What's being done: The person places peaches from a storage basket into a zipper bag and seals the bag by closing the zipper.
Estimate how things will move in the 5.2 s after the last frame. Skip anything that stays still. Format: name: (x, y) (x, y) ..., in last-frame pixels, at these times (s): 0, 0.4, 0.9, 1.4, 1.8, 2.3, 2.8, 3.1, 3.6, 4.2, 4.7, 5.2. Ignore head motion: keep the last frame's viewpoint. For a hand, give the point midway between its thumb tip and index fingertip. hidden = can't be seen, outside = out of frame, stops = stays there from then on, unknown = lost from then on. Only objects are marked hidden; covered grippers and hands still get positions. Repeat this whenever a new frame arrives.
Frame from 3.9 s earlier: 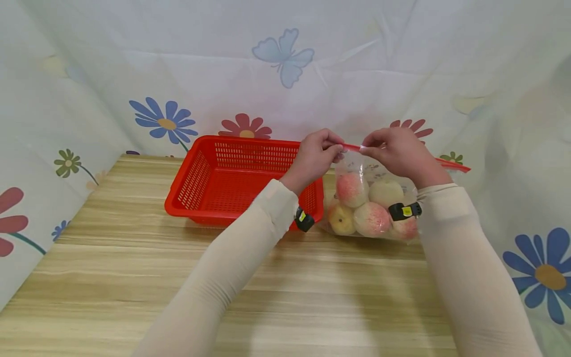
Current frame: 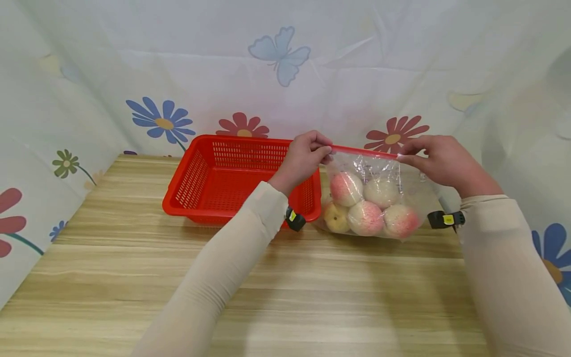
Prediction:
right hand: (391, 160) (395, 160) (400, 162) (407, 163) (412, 163) (418, 164) (425, 165) (427, 167) (433, 168) (439, 170) (442, 170) (446, 175)

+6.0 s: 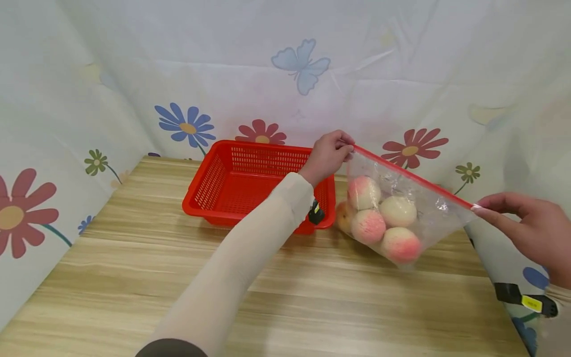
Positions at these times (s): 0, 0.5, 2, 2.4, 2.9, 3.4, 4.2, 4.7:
clear zipper bag of peaches with red seal: (396, 210) (390, 212) (366, 219) (363, 218) (362, 219) (368, 217) (374, 219) (382, 220)
left hand: (347, 147) (350, 144) (352, 143) (354, 144) (357, 145) (357, 150) (353, 212) (352, 216)
right hand: (464, 208) (451, 223) (383, 213) (366, 170) (361, 166) (367, 163) (378, 161) (392, 162)

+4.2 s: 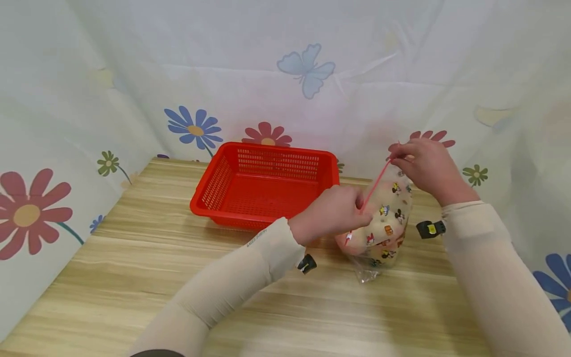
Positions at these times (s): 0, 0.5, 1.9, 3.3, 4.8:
clear zipper bag of peaches with red seal: (378, 220) (386, 221) (411, 275) (403, 233) (390, 224)
left hand: (357, 213) (357, 217) (363, 215) (359, 175) unknown
right hand: (383, 163) (397, 163) (459, 220) (422, 182) (409, 188)

